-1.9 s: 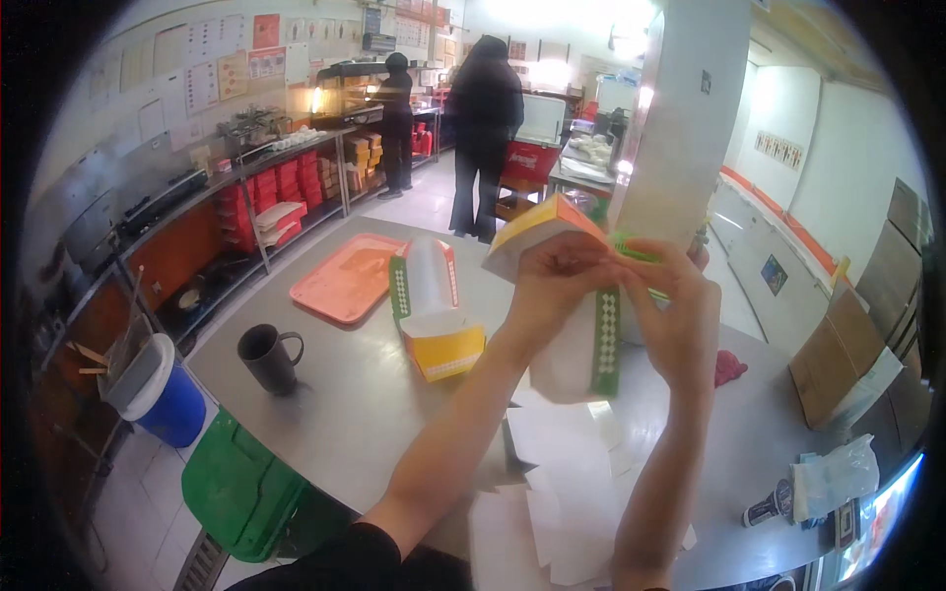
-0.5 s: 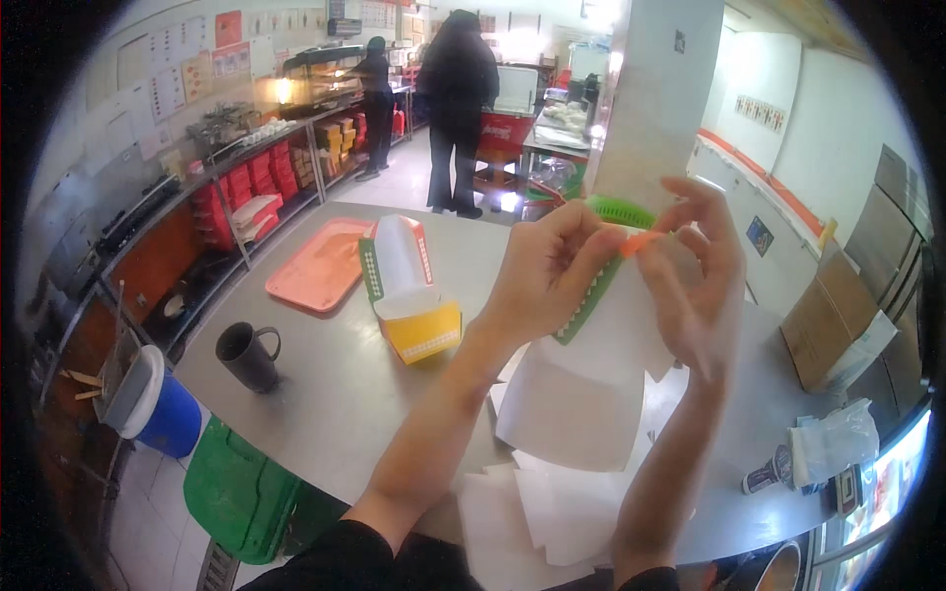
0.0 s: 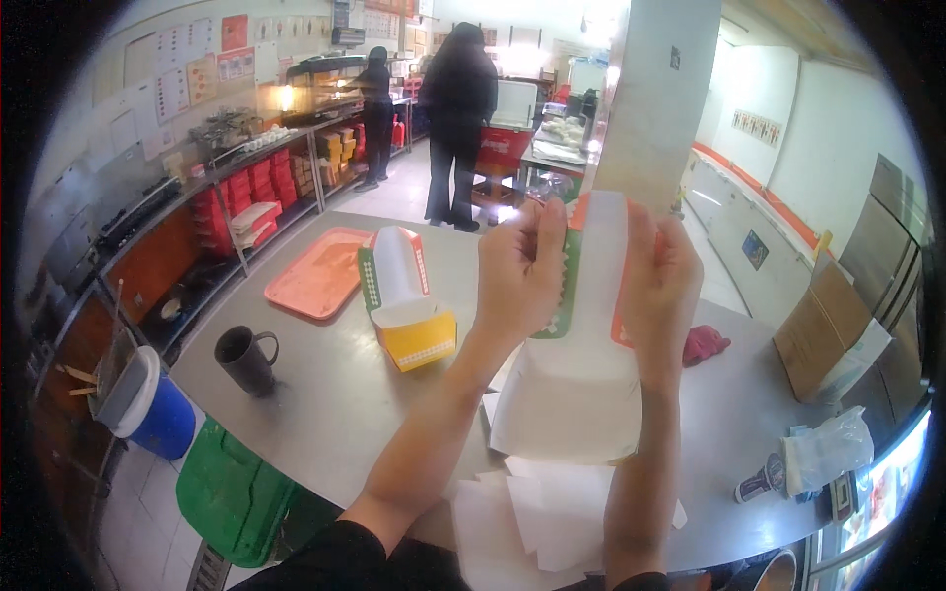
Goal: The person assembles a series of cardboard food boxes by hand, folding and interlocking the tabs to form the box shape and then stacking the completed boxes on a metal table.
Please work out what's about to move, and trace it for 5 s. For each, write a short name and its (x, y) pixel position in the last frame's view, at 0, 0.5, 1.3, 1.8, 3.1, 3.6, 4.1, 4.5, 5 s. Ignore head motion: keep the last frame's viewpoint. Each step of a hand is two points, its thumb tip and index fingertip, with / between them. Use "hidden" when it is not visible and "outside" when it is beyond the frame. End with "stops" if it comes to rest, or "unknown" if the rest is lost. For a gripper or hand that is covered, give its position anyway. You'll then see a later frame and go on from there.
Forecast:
printed cardboard food box: (579, 343) (584, 334) (619, 266) (600, 227) (418, 275) (420, 313) (411, 314) (413, 317) (408, 311)
left hand: (555, 203)/(562, 248) (566, 219)/(587, 219) (578, 274)/(588, 254) (569, 221)/(571, 257) (442, 361)/(375, 295) (396, 310)/(373, 302) (393, 303)/(363, 289) (394, 308)/(336, 283) (389, 303)/(360, 274)
right hand: (642, 211)/(634, 245) (660, 224)/(639, 234) (677, 216)/(649, 222) (610, 246)/(662, 189) (404, 296)/(450, 246) (396, 320)/(463, 268) (403, 331)/(470, 279) (402, 338)/(461, 284) (401, 342)/(462, 281)

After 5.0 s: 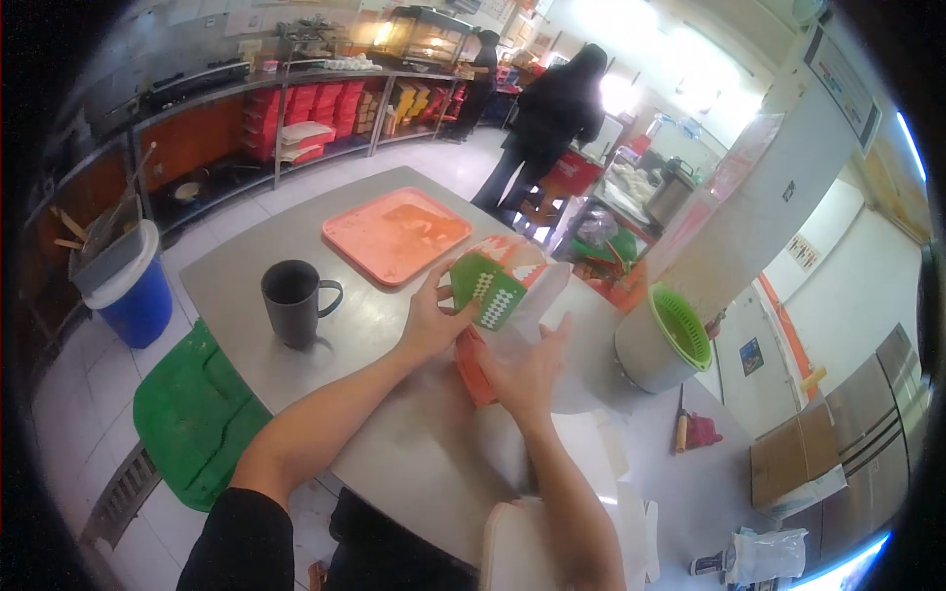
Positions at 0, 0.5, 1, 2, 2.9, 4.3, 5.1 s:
printed cardboard food box: (506, 322) (564, 326) (508, 348) (496, 303) stops
printed cardboard food box: hidden hidden hidden (635, 519) (723, 421) (770, 305) (721, 318)
stack of nested food boxes: (482, 300) (488, 318) (490, 319) (497, 310) stops
left hand: (480, 302)/(455, 258) (484, 306)/(461, 269) (490, 329)/(473, 280) (541, 541)/(582, 500) (763, 422)/(754, 427) (734, 356)/(738, 338) (707, 362)/(710, 335)
right hand: (479, 347)/(561, 313) (526, 333)/(573, 314) (473, 355)/(535, 336) (581, 590)/(579, 555) (753, 447)/(767, 402) (733, 389)/(765, 373) (736, 377)/(744, 359)

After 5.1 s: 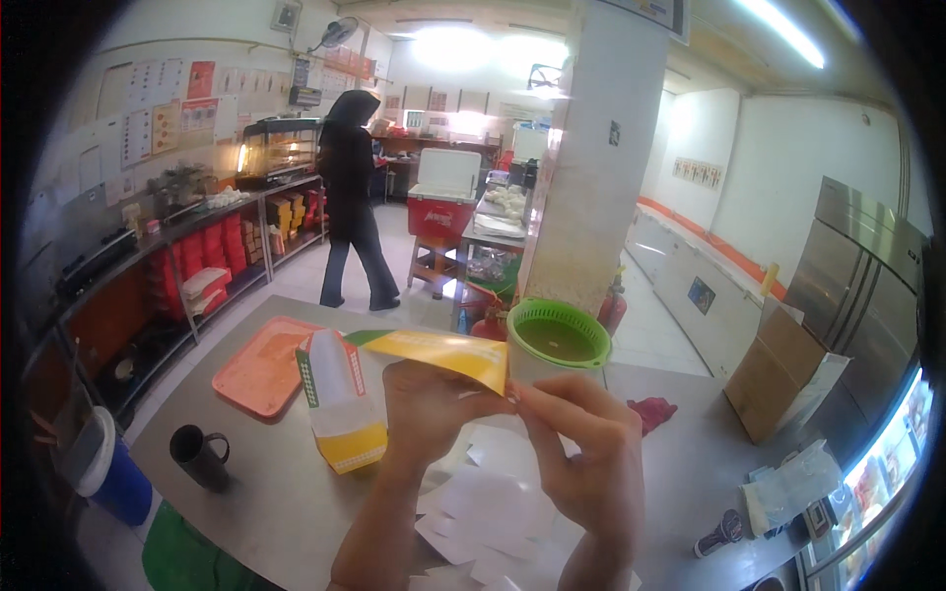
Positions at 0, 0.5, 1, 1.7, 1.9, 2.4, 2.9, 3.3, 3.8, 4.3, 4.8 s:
printed cardboard food box: (451, 362) (487, 321) (548, 287) (455, 269) (468, 325) (513, 337) (413, 235) (415, 383) (403, 346) (362, 335) (457, 312)
left hand: (506, 396)/(495, 367) (433, 340)/(460, 310) (528, 387)/(536, 370) (510, 357)/(511, 334) (505, 364)/(513, 350) (530, 378)/(534, 366) (496, 358)/(497, 348) (500, 360)/(496, 342) (508, 378)/(506, 340) (480, 356)/(476, 334) (511, 386)/(505, 324)
right hand: (531, 406)/(526, 384) (504, 392)/(520, 315) (562, 349)/(543, 342) (543, 355)/(544, 354) (533, 379)/(533, 377) (558, 347)/(539, 367) (531, 369)/(544, 348) (547, 372)/(550, 355) (550, 377)/(553, 366) (523, 389)/(506, 365) (515, 371)/(523, 310)

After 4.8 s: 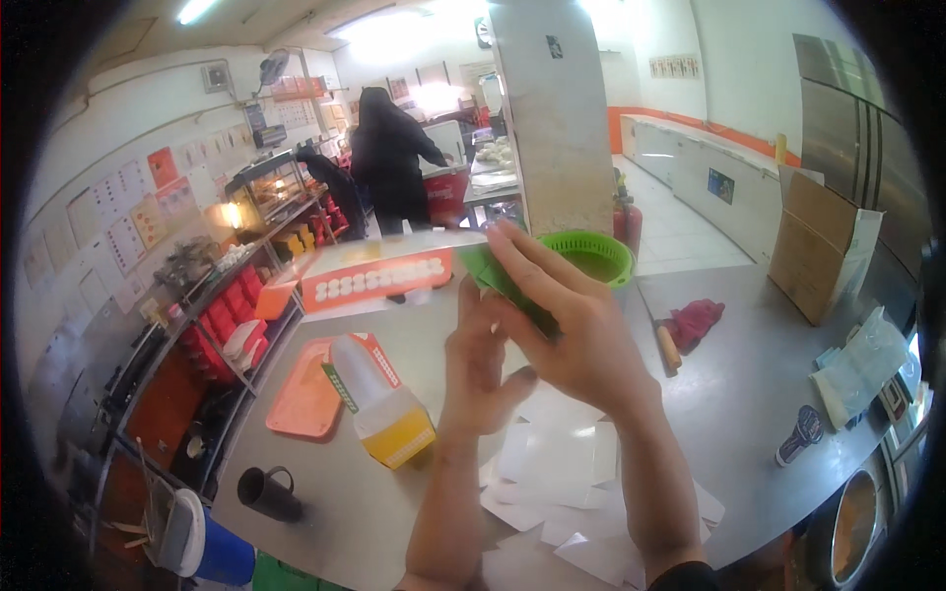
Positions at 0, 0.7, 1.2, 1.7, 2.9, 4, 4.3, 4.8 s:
printed cardboard food box: (429, 273) (409, 322) (410, 332) (425, 324) (503, 307) (505, 343) (505, 338) (478, 294)
left hand: (512, 332)/(488, 269) (488, 329)/(464, 295) (437, 318)/(415, 292) (506, 329)/(484, 294) (438, 295)/(443, 280) (509, 314)/(504, 300) (511, 311)/(504, 297) (479, 290)/(481, 277)
right hand: (508, 314)/(490, 248) (521, 301)/(525, 286) (507, 318)/(488, 284) (526, 311)/(506, 269) (532, 284)/(519, 267) (521, 299)/(522, 289) (521, 291)/(524, 284) (508, 309)/(486, 276)

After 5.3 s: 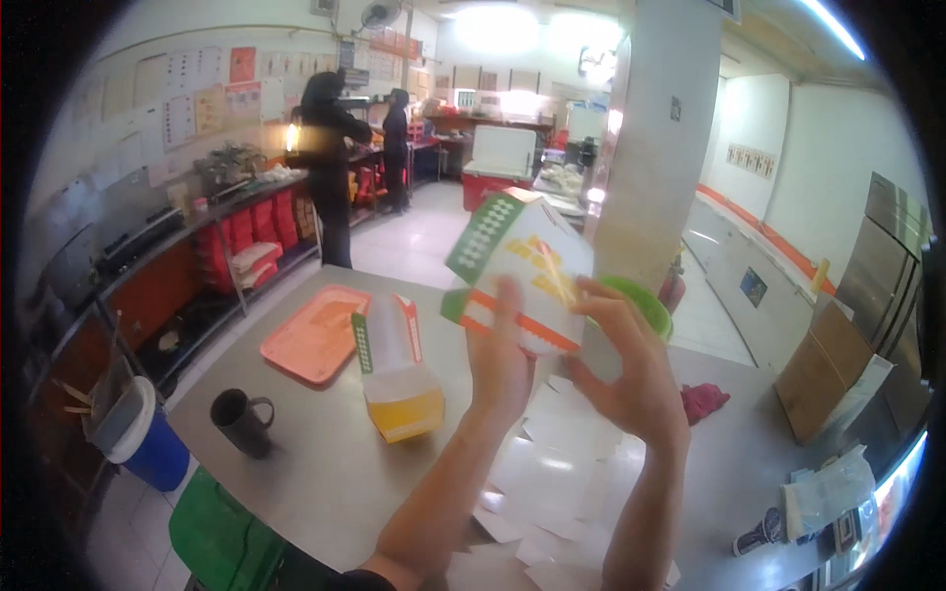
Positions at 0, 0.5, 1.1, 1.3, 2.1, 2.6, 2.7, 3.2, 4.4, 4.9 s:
printed cardboard food box: (525, 276) (597, 249) (513, 350) (472, 364) (513, 362) (532, 294) (561, 265) (528, 276) (529, 330) (466, 301)
left hand: (521, 287)/(526, 264) (607, 341)/(613, 319) (599, 327)/(601, 311) (588, 331)/(592, 311) (578, 322)/(575, 298) (598, 331)/(589, 289) (614, 355)/(604, 288) (570, 307)/(542, 265) (575, 341)/(573, 312) (436, 262)/(455, 249)
right hand: (573, 357)/(581, 310) (634, 320)/(630, 308) (619, 328)/(622, 319) (603, 334)/(603, 317) (607, 331)/(604, 319) (622, 325)/(620, 302) (614, 319)/(627, 281) (583, 342)/(578, 294) (594, 341)/(618, 299) (516, 383)/(516, 298)

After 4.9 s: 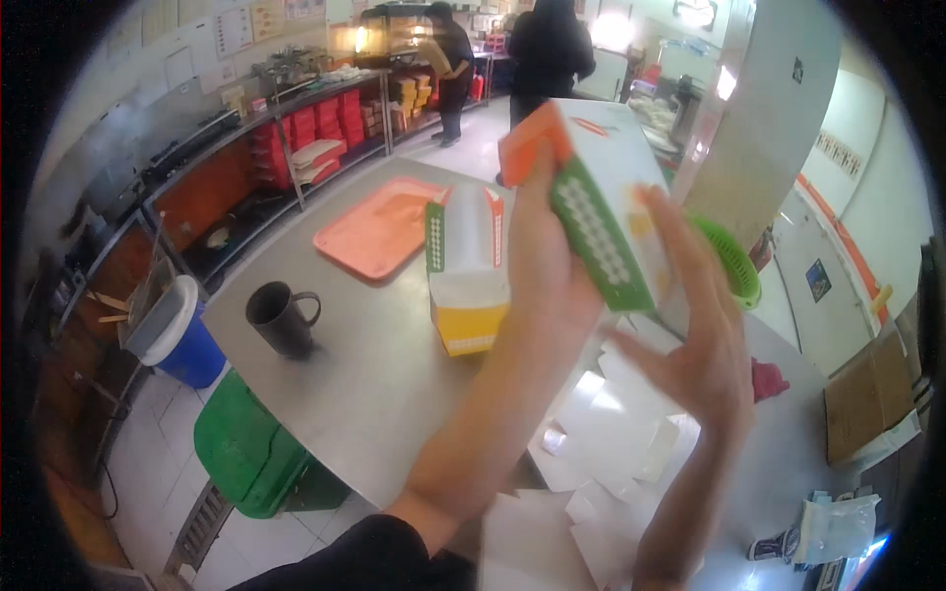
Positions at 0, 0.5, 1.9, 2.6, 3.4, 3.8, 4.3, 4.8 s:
printed cardboard food box: (591, 199) (751, 369) (833, 281) (632, 150) (489, 250) (496, 290) (476, 280) (476, 280)
flat white cardboard box blank: (613, 414) (613, 414) (613, 414) (613, 414) (613, 414) (613, 414) (625, 409) (641, 427)
left hand: (562, 144)/(584, 135) (779, 258)/(760, 249) (644, 249)/(619, 193) (448, 255)/(435, 222) (492, 364)/(435, 276) (504, 378)/(446, 279) (481, 355)/(430, 295) (569, 447)/(586, 396)
right hand: (631, 314)/(661, 209) (858, 327)/(850, 291) (857, 292)/(837, 255) (573, 192)/(646, 138) (459, 265)/(500, 265) (455, 306)/(534, 288) (578, 485)/(614, 450) (625, 466)/(623, 447)

